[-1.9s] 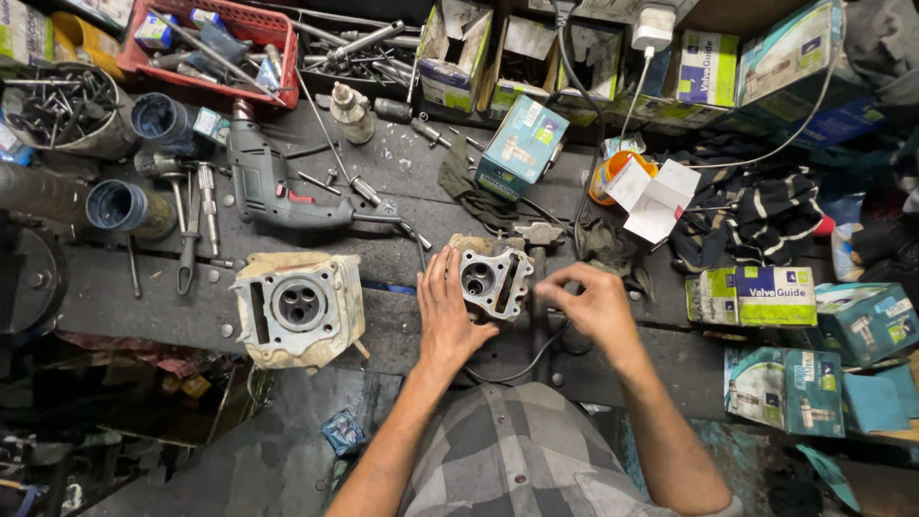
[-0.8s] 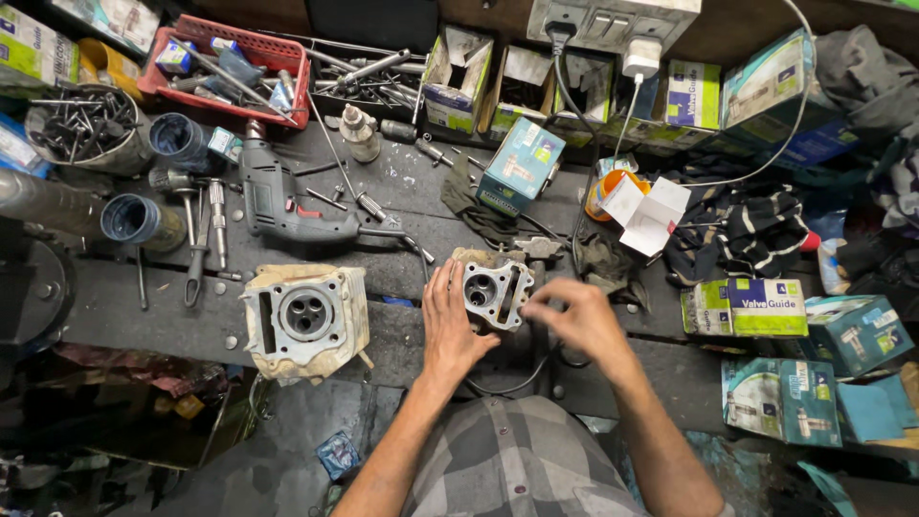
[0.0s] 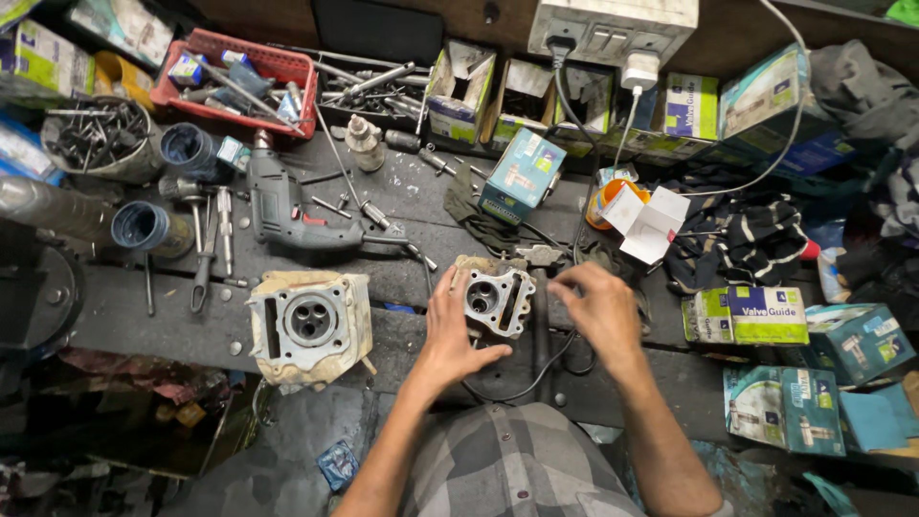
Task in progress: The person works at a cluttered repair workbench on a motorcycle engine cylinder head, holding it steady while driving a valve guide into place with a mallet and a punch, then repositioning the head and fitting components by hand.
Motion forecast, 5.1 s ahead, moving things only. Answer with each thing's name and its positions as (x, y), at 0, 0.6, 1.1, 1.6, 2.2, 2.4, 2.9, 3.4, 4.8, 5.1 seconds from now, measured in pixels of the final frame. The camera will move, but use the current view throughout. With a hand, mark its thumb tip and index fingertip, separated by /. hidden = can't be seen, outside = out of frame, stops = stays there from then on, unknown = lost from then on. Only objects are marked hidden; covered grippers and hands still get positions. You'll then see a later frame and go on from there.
thin flat metal scraper blade: (546, 281) (558, 279) (521, 361) (526, 357) (522, 339) (523, 340) (525, 335) (521, 334) (517, 330) (527, 321)
left hand: (504, 346)/(457, 269) (495, 348)/(488, 261) (528, 368)/(494, 281) (531, 359)/(484, 290) (530, 341)/(486, 297) (529, 344)/(484, 294) (528, 336)/(484, 294) (518, 343)/(484, 295) (526, 330)/(487, 299) (529, 320)/(486, 298)
right hand: (544, 298)/(550, 288) (565, 294)/(568, 281) (538, 372)/(535, 357) (538, 368)/(532, 357) (534, 356)/(531, 339) (536, 354)/(532, 341) (535, 352)/(531, 338) (537, 349)/(534, 335) (532, 343)/(528, 331) (533, 336)/(534, 322)

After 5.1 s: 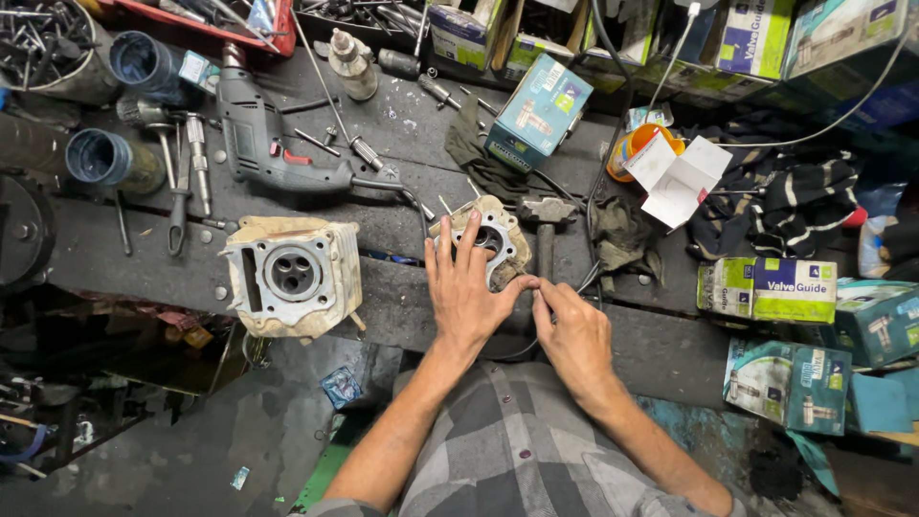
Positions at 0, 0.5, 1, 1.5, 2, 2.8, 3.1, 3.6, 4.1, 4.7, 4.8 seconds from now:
thin flat metal scraper blade: (531, 280) (532, 277) (537, 274) (544, 272) (544, 263) (532, 275) (537, 267) (531, 264) (533, 270) (522, 265) (522, 264)
left hand: (534, 280)/(489, 253) (545, 280)/(512, 206) (543, 275)/(523, 210) (549, 273)/(493, 198) (551, 266)/(495, 197) (547, 280)/(499, 205) (543, 269)/(503, 204) (542, 266)/(500, 201) (537, 278)/(501, 203) (533, 270)/(500, 202) (534, 269)/(501, 203)
right hand: (537, 296)/(539, 281) (548, 294)/(544, 281) (546, 290)/(545, 275) (554, 285)/(550, 272) (560, 282)/(554, 268) (548, 292)/(546, 277) (549, 283)/(544, 270) (542, 280)/(541, 267) (545, 281)/(545, 268) (534, 284)/(534, 274) (533, 286)/(534, 275)

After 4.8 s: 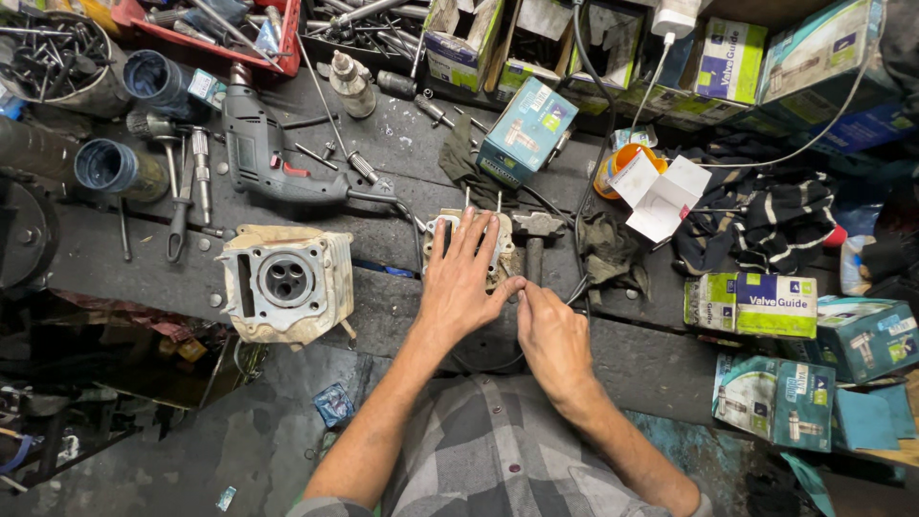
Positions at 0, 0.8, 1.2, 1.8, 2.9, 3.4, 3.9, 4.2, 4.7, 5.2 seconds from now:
thin flat metal scraper blade: (511, 276) (530, 268) (501, 296) (473, 311) (488, 278) (500, 297) (499, 287) (497, 284) stops
left hand: (523, 281)/(491, 216) (525, 273)/(493, 215) (420, 261)/(429, 232) (462, 307)/(435, 264) (492, 280)/(452, 238) (504, 298)/(452, 236) (504, 289)/(452, 231) stops
right hand: (522, 297)/(523, 287) (534, 287)/(536, 285) (511, 308)/(513, 291) (496, 329)/(491, 311) (501, 283)/(512, 274) (515, 299)/(521, 287) (513, 294)/(521, 284) stops

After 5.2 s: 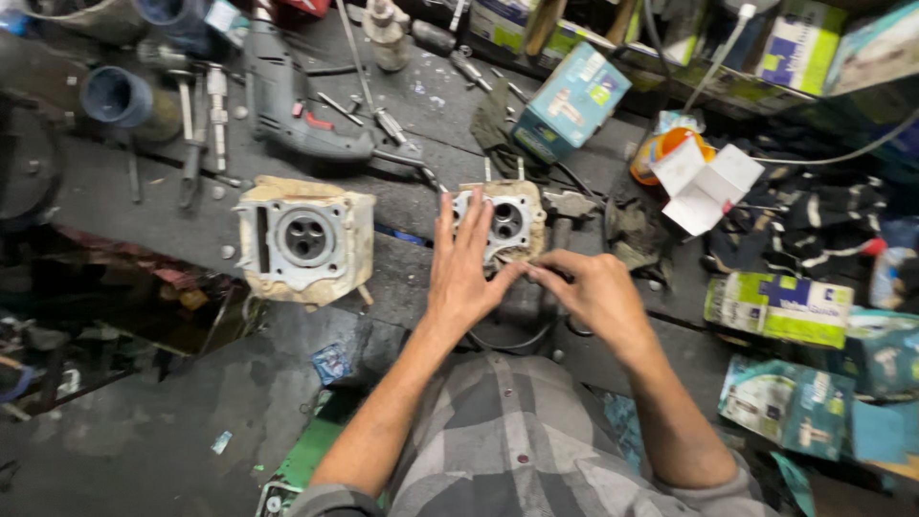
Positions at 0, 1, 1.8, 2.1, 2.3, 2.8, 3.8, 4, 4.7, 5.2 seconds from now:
thin flat metal scraper blade: (517, 264) (550, 262) (541, 288) (531, 293) (532, 294) (532, 297) (529, 292) (543, 312) (538, 295) (536, 289)
left hand: (524, 272)/(484, 201) (538, 298)/(485, 229) (483, 287)/(466, 225) (540, 309)/(510, 230) (544, 304)/(514, 227) (544, 298)/(513, 230) (536, 300)/(516, 222) (537, 317)/(515, 222) (532, 325)/(516, 223) (544, 297)/(519, 218)
right hand: (534, 275)/(541, 264) (560, 272)/(568, 263) (554, 302)/(562, 295) (551, 303)/(558, 297) (548, 305)/(557, 300) (552, 310)/(555, 302) (542, 307)/(547, 299) (547, 317)/(550, 309) (553, 307)/(560, 305) (552, 302)/(561, 298)

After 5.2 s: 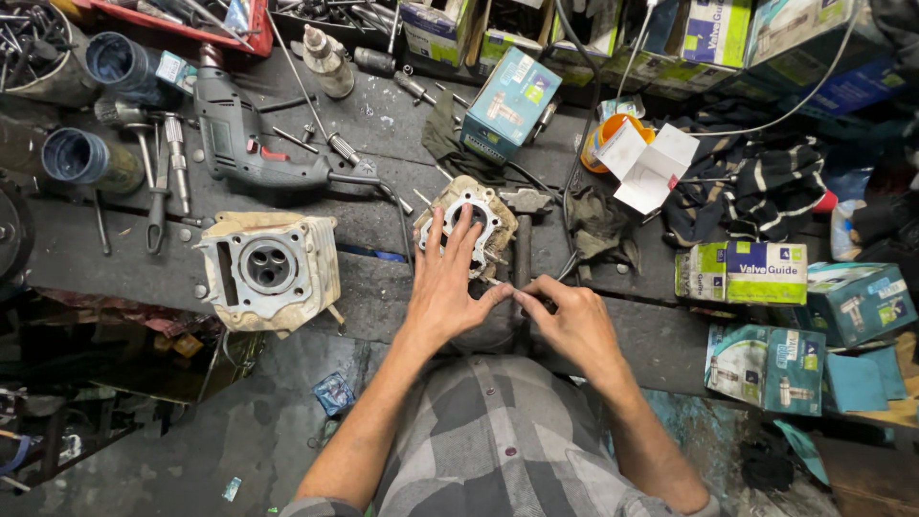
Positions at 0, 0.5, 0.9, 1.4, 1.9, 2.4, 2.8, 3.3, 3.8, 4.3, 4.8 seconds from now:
small metal cylinder head: (467, 230) (466, 233) (468, 228) (469, 227) (470, 225) (469, 225) (442, 242) (444, 240) (446, 238) (447, 238) (431, 227)
thin flat metal scraper blade: (503, 286) (510, 283) (512, 283) (512, 258) (552, 212) (515, 247) hidden hidden hidden hidden (517, 238)
left hand: (512, 293)/(476, 219) (516, 285)/(474, 225) (513, 280)/(475, 227) (498, 289)/(432, 217) (506, 284)/(425, 211) (502, 277)/(429, 208) (441, 303)/(389, 198) (455, 302)/(395, 206) (463, 297)/(395, 207) (429, 248)/(404, 232) (456, 245)/(424, 200)
right hand: (519, 297)/(528, 291) (519, 295)/(535, 292) (522, 286)/(533, 286) (520, 264)/(528, 252) (542, 230)/(556, 227) (533, 243)/(551, 238) (529, 255)/(542, 252) (518, 255)/(533, 252) (520, 239)/(534, 236) (531, 228)/(537, 221) (528, 251)/(528, 242)

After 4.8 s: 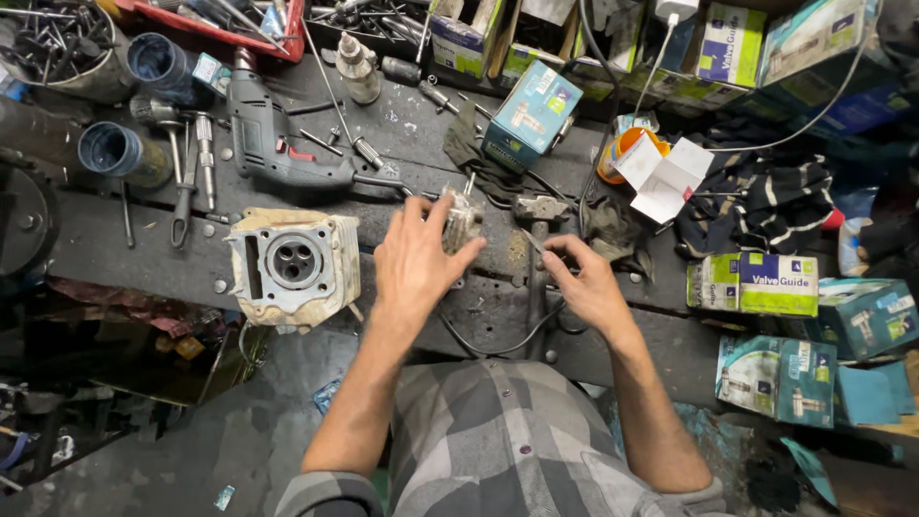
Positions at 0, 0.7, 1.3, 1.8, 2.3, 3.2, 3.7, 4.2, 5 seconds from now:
small metal cylinder head: (454, 230) (463, 241) (472, 237) stops
thin flat metal scraper blade: (534, 244) (537, 260) (489, 252) (496, 242) (494, 250) (496, 243) (496, 248) (491, 252) (497, 232)
left hand: (477, 248)/(448, 203) (463, 236)/(456, 183) (481, 216)/(483, 196) stops
right hand: (546, 257)/(545, 248) (543, 269)/(543, 263) (499, 258)/(504, 256) (501, 254)/(506, 256) (503, 251)/(512, 253) (503, 249)/(511, 246) (504, 249)/(517, 247) stops

